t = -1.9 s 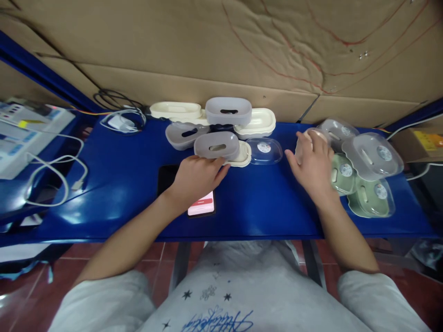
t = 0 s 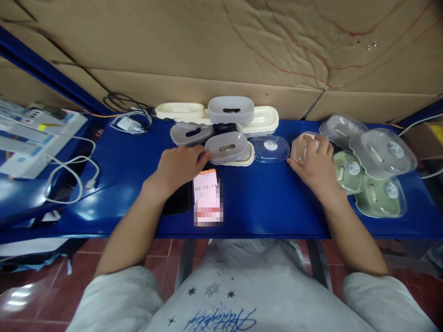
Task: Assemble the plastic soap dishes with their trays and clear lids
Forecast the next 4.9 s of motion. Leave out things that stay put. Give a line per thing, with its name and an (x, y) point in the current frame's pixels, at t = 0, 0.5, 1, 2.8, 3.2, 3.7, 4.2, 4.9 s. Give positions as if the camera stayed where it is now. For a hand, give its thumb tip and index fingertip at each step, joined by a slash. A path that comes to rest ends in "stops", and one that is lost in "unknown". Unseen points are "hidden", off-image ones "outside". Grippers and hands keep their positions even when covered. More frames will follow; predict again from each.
pink soap dish body: (308, 151) (273, 154) (254, 182) (213, 124) (227, 96) (219, 113) stops
clear lid with sticker: (311, 146) (280, 152) (276, 165) hidden (188, 150) stops
cream drip tray: hidden hidden hidden (213, 145) (176, 102) (185, 111) (181, 111) (175, 111)
gray soap dish body: (380, 155) (380, 155) (380, 155) (380, 155) (380, 155) (380, 155) (372, 150) (179, 115)
clear lid with sticker: (388, 150) (388, 150) (388, 150) (388, 150) (388, 150) (388, 150) (379, 142) hidden
left hand: (209, 154)/(201, 156) (243, 175)/(233, 138) (254, 206)/(249, 141) (200, 140)/(194, 107) (169, 107)/(154, 94) (182, 118)/(168, 104) (190, 125)/(175, 106) (188, 131)/(157, 91)
right hand: (289, 156)/(304, 137) (268, 182)/(268, 156) (289, 189)/(282, 153) (225, 130)/(220, 123) (233, 115)/(227, 102) (300, 118)/(305, 98) (351, 148)/(386, 126) (206, 120)/(200, 82)

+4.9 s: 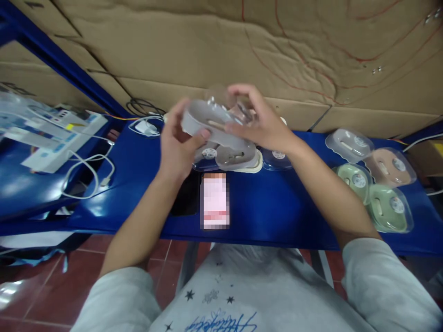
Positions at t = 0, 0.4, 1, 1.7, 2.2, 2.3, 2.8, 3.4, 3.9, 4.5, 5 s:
gray soap dish body: (211, 125) (153, 102) (206, 118) (208, 118) (250, 100) (258, 101) (256, 115) (256, 112) (258, 112) (255, 111) (259, 112)
clear lid with sticker: (230, 105) hidden hidden hidden hidden hidden hidden hidden hidden (186, 124) (186, 124)
cream drip tray: hidden hidden hidden hidden hidden (186, 110) (198, 116) (204, 118) (197, 116) (208, 128) (221, 141)
left hand: (206, 137)/(182, 100) (155, 109)/(133, 85) (208, 139)/(179, 102) unknown
right hand: (225, 128)/(222, 94) (220, 128)/(211, 102) (224, 138)/(212, 104) (217, 133)/(206, 125) (254, 105)/(253, 115) (261, 105)/(262, 119) (258, 125)/(252, 115) (261, 128)/(252, 120) (262, 133)/(254, 116) (255, 129)/(248, 122) (237, 155)/(228, 143)

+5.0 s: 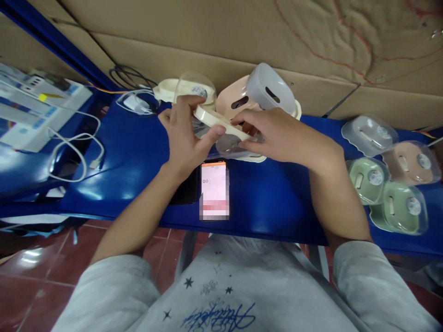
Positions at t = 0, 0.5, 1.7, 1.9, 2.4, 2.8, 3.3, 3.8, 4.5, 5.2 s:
cream drip tray: (223, 124) (235, 119) (226, 123) stops
green soap dish body: (365, 181) (365, 181) (356, 178) (336, 180) (336, 184) (256, 173) (227, 174) (231, 154) (232, 54) (230, 76)
clear lid with sticker: (371, 177) (371, 177) (364, 174) (341, 176) (354, 185) (283, 159) (251, 69) (251, 96) stops
cream drip tray: hidden hidden hidden hidden hidden hidden hidden hidden (241, 160) (224, 138)
left hand: (227, 128)/(206, 98) (231, 131)/(219, 97) (186, 114)/(173, 99) (195, 119)/(185, 108) (274, 198)/(286, 170) (247, 209)/(261, 148) (210, 209)/(237, 134) (225, 168)/(236, 132) (219, 165)/(228, 119) (199, 142)/(205, 101)
right hand: (242, 143)/(232, 127) (256, 131)/(245, 95) (337, 192)/(348, 174) (321, 197)/(330, 182) (333, 199)/(360, 175) (285, 192)/(284, 143) (249, 98)/(235, 71) (242, 145)/(223, 115) (234, 101)/(228, 82) (216, 160)/(205, 140)

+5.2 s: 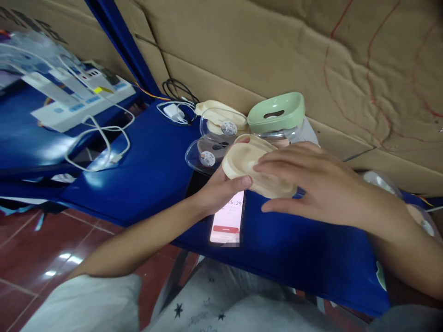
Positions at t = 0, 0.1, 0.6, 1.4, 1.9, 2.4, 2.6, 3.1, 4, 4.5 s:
clear lid with sticker: (208, 158) (208, 158) (208, 158) (190, 166) (212, 179) (193, 176) (184, 168) (182, 146) (186, 147) (186, 147)
cream drip tray: (258, 168) (253, 162) (258, 110) (221, 115) stops
gray soap dish body: (381, 184) (381, 184) hidden hidden (388, 192) (379, 193) (379, 193) (356, 195) (294, 207) (309, 216)
clear lid with sticker: (384, 181) (384, 181) hidden hidden (391, 188) (382, 192) (383, 191) (365, 194) (332, 180) (330, 175)
left hand: (254, 178)/(252, 135) (251, 172)/(249, 132) (245, 158)/(243, 124) (236, 154)/(239, 150) (227, 142)/(219, 126) (181, 196)/(182, 182) (174, 181)/(170, 172) (179, 160)/(176, 152) (277, 232)/(275, 166) (298, 241)/(285, 166)
right hand: (264, 196)/(252, 172) (262, 191)/(253, 177) (262, 100)/(263, 97) (296, 149)/(281, 126) (380, 203)/(386, 185) (364, 202)/(385, 190) (356, 198)/(382, 187) (346, 196)/(368, 181) (325, 181)/(337, 170) (327, 187)/(329, 174)

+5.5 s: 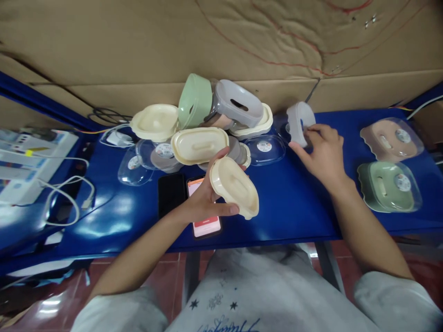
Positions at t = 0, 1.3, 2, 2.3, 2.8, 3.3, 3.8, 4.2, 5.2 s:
gray soap dish body: (301, 124) (325, 122) stops
cream drip tray: (235, 187) (275, 132) (292, 169) stops
green soap dish body: (385, 187) (385, 187) (385, 187) (385, 187) (377, 192) (336, 185) (236, 201) (235, 198) (269, 148)
clear lid with sticker: (397, 184) (397, 184) (397, 184) (397, 184) (389, 187) (355, 186) (299, 121) (289, 117) (280, 124)
left hand: (241, 211)/(230, 147) (235, 195)/(233, 153) (240, 199)/(242, 164) (241, 201)/(252, 181) (255, 231)/(267, 224) (258, 248)/(272, 193) (232, 235)/(245, 167) (234, 226)/(245, 164) (237, 214)/(243, 161)
right hand: (289, 144)/(296, 133) (303, 135)/(300, 145) (290, 143)/(293, 125) (294, 145)/(295, 121) (386, 195)/(413, 170) (337, 213)/(374, 184) (287, 138)/(300, 106) (274, 136)/(283, 111) (288, 169)/(270, 150)

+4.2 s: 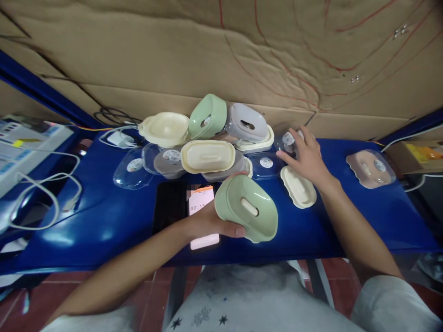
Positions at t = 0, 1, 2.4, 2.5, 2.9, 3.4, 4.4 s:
cream drip tray: (298, 186) (298, 186) (298, 186) (298, 186) (298, 186) (329, 181) (287, 141)
green soap dish body: (247, 208) (282, 167) (290, 150) stops
cream drip tray: hidden (236, 204) (303, 138) (296, 141) (298, 145) stops
left hand: (245, 236)/(253, 178) (248, 224)/(250, 174) (243, 198)/(244, 166) (243, 199)/(245, 168) (243, 203)/(251, 189) (247, 199)/(251, 197) (250, 208)/(253, 204)
right hand: (276, 155)/(285, 134) (293, 186)/(279, 168) (304, 154)/(299, 144) (291, 158)/(290, 145) (299, 170)/(297, 157) (331, 201)/(330, 193) (309, 153)/(311, 147)

